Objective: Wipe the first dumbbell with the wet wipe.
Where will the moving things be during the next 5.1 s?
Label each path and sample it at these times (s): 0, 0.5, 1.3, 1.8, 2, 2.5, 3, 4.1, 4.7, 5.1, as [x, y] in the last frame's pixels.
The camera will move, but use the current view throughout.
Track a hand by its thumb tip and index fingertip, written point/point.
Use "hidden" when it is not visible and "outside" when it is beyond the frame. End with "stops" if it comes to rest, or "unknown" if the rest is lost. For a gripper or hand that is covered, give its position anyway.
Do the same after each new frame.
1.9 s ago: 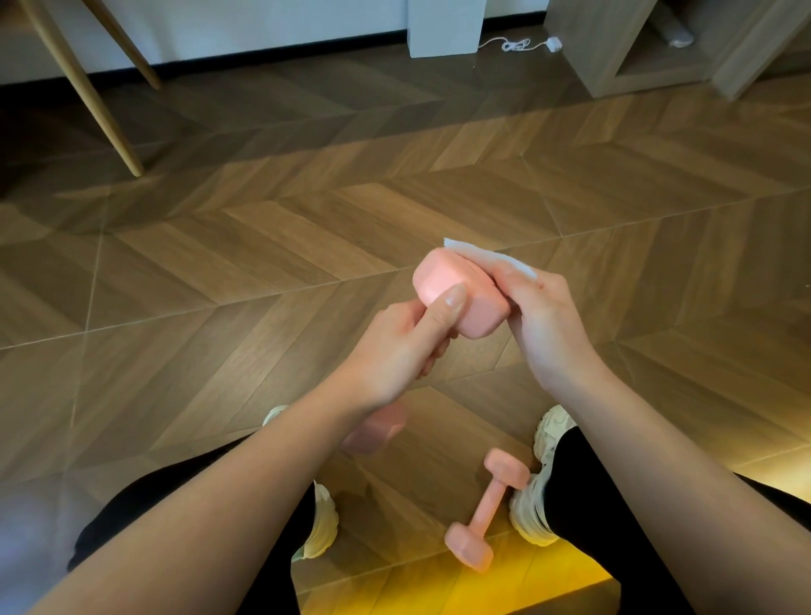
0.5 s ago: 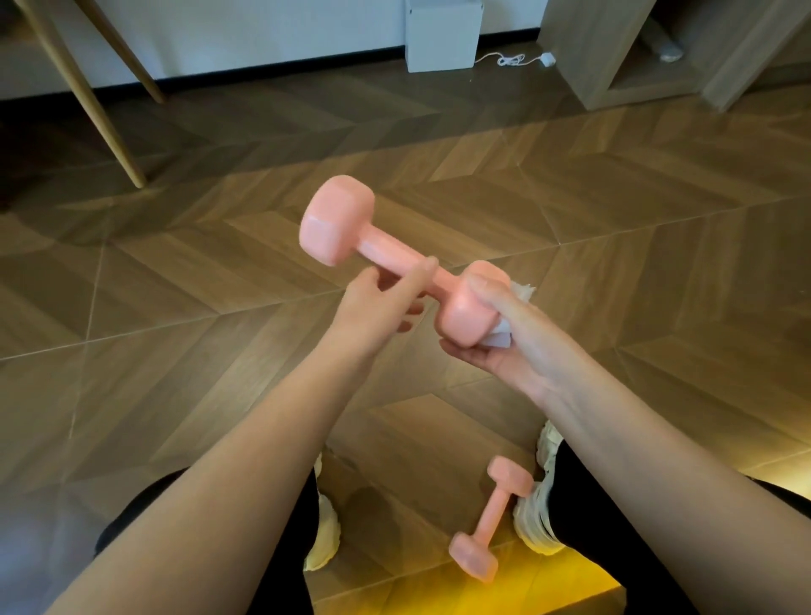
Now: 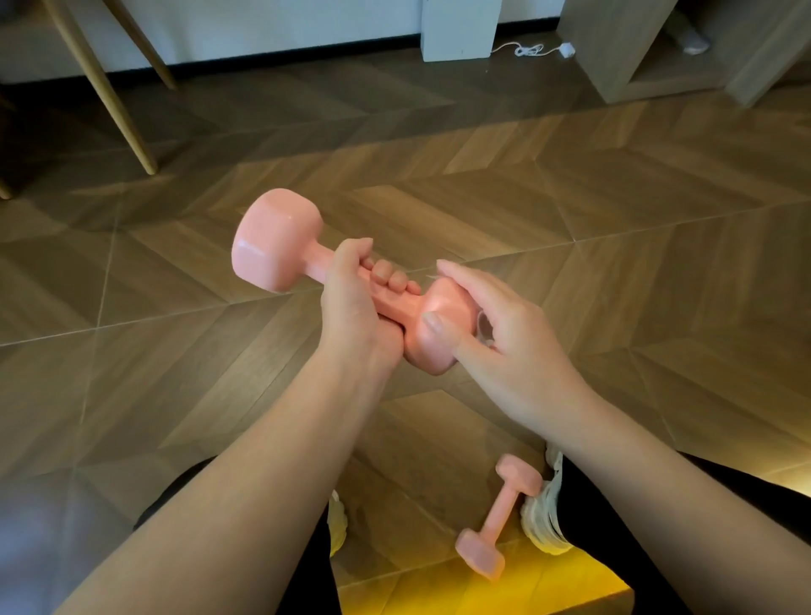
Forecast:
pink 1 kg dumbbell: [360, 281] [358, 279] [359, 280] [356, 273] [354, 276] [338, 278] [356, 283] [348, 276] stops
white wet wipe: [483, 328] [464, 310] [448, 327] [439, 330] [439, 339] [467, 337] [448, 327] [437, 317] [480, 300] [455, 315]
left hand: [376, 242]/[366, 266] [378, 237]/[364, 260] [365, 230]/[359, 258] [366, 227]/[355, 253] [369, 231]/[358, 258] [357, 236]/[344, 260] [377, 241]/[362, 266] [357, 222]/[349, 254] [357, 227]/[348, 256] [366, 226]/[355, 257]
right hand: [430, 314]/[434, 260] [470, 279]/[486, 209] [445, 288]/[417, 294] [428, 303]/[445, 298] [436, 304]/[444, 348] [473, 307]/[480, 322] [459, 321]/[461, 306] [427, 307]/[413, 293] [479, 314]/[466, 300] [450, 322]/[443, 304]

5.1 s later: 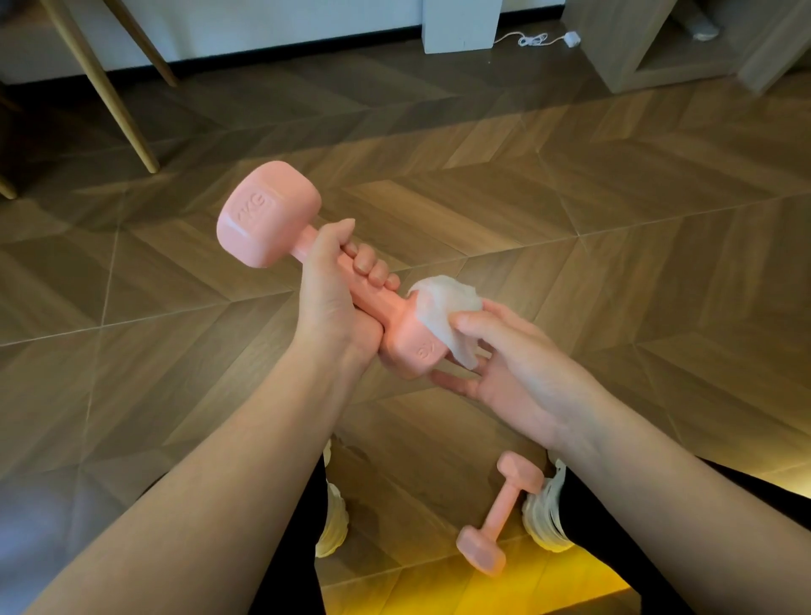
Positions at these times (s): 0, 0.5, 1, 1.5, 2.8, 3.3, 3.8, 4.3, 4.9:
pink 1 kg dumbbell: [343, 274] [351, 273] [346, 268] [349, 284] [352, 278] [352, 274] [342, 279] [358, 286] [357, 287]
left hand: [357, 224]/[346, 256] [364, 219]/[352, 254] [351, 212]/[345, 252] [344, 218]/[337, 255] [350, 218]/[341, 254] [350, 213]/[344, 249] [338, 215]/[328, 250] [360, 226]/[343, 255] [359, 225]/[342, 255]
right hand: [443, 321]/[437, 302] [436, 296]/[404, 299] [444, 289]/[407, 293] [426, 305]/[416, 295] [430, 307]/[445, 316] [424, 301]/[402, 308] [413, 314]/[398, 303] [432, 297]/[419, 313] [433, 299]/[422, 301]

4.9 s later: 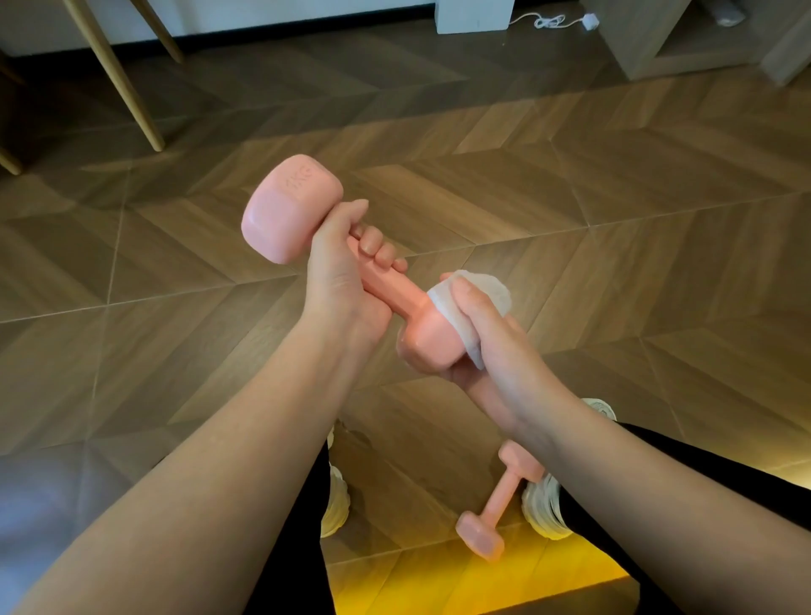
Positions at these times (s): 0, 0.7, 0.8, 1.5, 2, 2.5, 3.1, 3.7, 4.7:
pink 1 kg dumbbell: [367, 269] [361, 268] [357, 269] [359, 268] [376, 274] [373, 275] [374, 268] [376, 273] [391, 274]
white wet wipe: [469, 308] [463, 305] [466, 305] [446, 323] [486, 299] [462, 319] [472, 317] [466, 302] [469, 309]
left hand: [371, 205]/[354, 236] [358, 202]/[346, 235] [355, 204]/[342, 235] [355, 206]/[342, 234] [375, 212]/[358, 238] [371, 216]/[357, 237] [364, 199]/[353, 230] [372, 211]/[355, 235] [393, 215]/[377, 239]
right hand: [445, 284]/[433, 286] [439, 289]/[416, 297] [436, 295]/[417, 292] [411, 335]/[428, 272] [465, 276]/[450, 277] [425, 328]/[437, 275] [440, 320]/[438, 279] [436, 294]/[432, 282] [441, 301]/[441, 292]

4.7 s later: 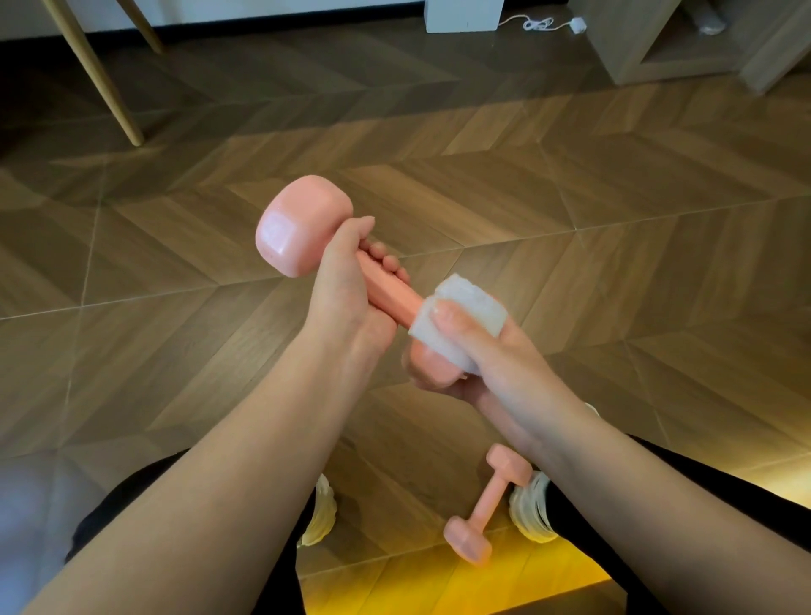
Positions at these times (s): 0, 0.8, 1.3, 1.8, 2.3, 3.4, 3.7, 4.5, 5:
pink 1 kg dumbbell: [379, 283] [380, 284] [374, 278] [372, 279] [369, 283] [364, 281] [374, 280] [376, 275] [360, 273]
white wet wipe: [459, 320] [467, 318] [482, 308] [465, 311] [441, 327] [450, 354] [448, 329] [467, 315] [461, 342]
left hand: [381, 222]/[365, 247] [380, 224]/[366, 247] [371, 222]/[361, 240] [371, 226]/[361, 248] [368, 231]/[356, 254] [365, 230]/[352, 250] [376, 231]/[364, 251] [377, 226]/[359, 253] [359, 220]/[344, 249]
right hand: [430, 313]/[430, 301] [442, 302]/[434, 299] [447, 300]/[421, 300] [443, 299]/[436, 276] [405, 325]/[427, 281] [416, 365]/[423, 279] [413, 332]/[432, 288] [430, 302]/[427, 287] [433, 351]/[434, 278]

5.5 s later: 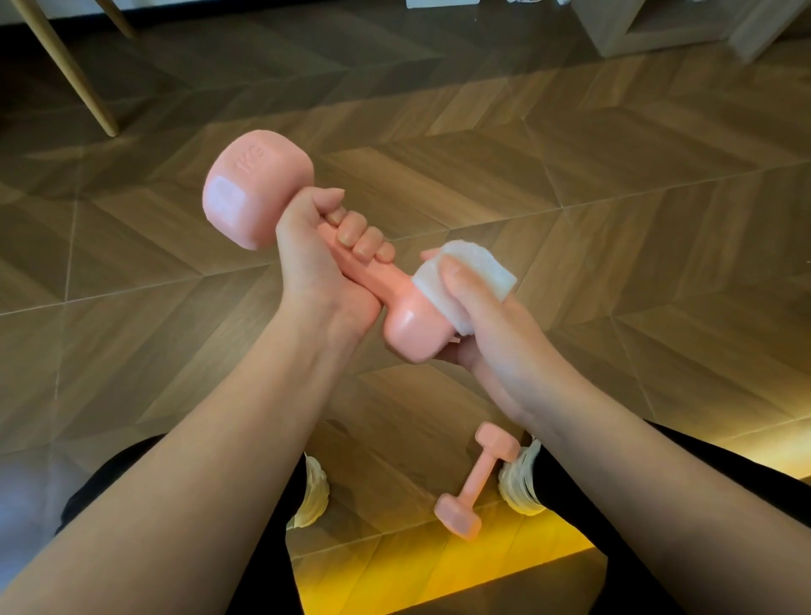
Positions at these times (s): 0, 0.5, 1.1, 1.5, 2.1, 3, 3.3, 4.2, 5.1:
pink 1 kg dumbbell: [350, 250] [341, 247] [342, 247] [321, 248] [332, 246] [323, 246] [341, 243] [359, 237] [322, 238]
white wet wipe: [464, 283] [444, 294] [449, 282] [425, 315] [453, 298] [449, 295] [435, 288] [467, 282] [412, 315]
left hand: [346, 201]/[329, 228] [344, 186]/[324, 217] [329, 170]/[327, 218] [309, 175]/[307, 218] [328, 177]/[324, 216] [316, 176]/[309, 217] [348, 174]/[335, 219] [375, 171]/[359, 218] [317, 173]/[310, 208]
right hand: [439, 265]/[415, 263] [411, 297]/[391, 280] [422, 268]/[403, 258] [391, 326]/[387, 254] [422, 296]/[396, 258] [414, 293]/[382, 260] [404, 277]/[395, 267] [437, 263]/[405, 279] [376, 322]/[399, 236]

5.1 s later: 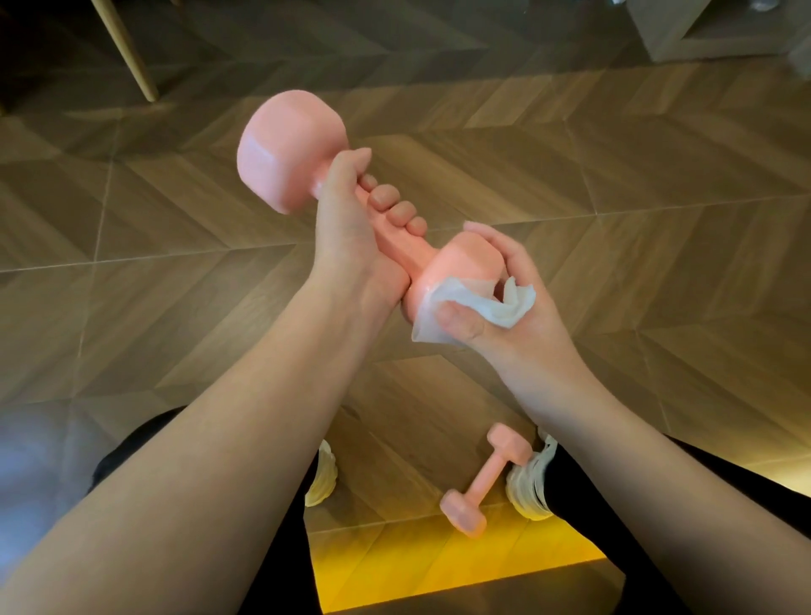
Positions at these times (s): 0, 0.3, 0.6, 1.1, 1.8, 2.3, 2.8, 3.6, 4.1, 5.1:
pink 1 kg dumbbell: [376, 221] [404, 229] [392, 228] [415, 232] [408, 222] [394, 215] [423, 235] [443, 250] [429, 252] [449, 256]
white wet wipe: [468, 308] [490, 284] [520, 285] [515, 280] [491, 289] [524, 279] [493, 309] [498, 310] [485, 306] [479, 316]
left hand: [378, 153]/[369, 189] [418, 169]/[403, 204] [400, 167]/[389, 198] [432, 170]/[415, 204] [433, 165]/[412, 199] [397, 135]/[397, 176] [463, 175]/[435, 215] [496, 206]/[458, 233] [482, 193]/[454, 222] [404, 128]/[484, 226]
right hand: [433, 312]/[459, 226] [464, 272]/[471, 253] [486, 272]/[465, 241] [489, 259]/[469, 262] [460, 272]/[456, 264] [496, 272]/[448, 255] [452, 299]/[423, 312] [455, 294]/[438, 315] [452, 297]/[442, 302] [435, 300]/[421, 315]

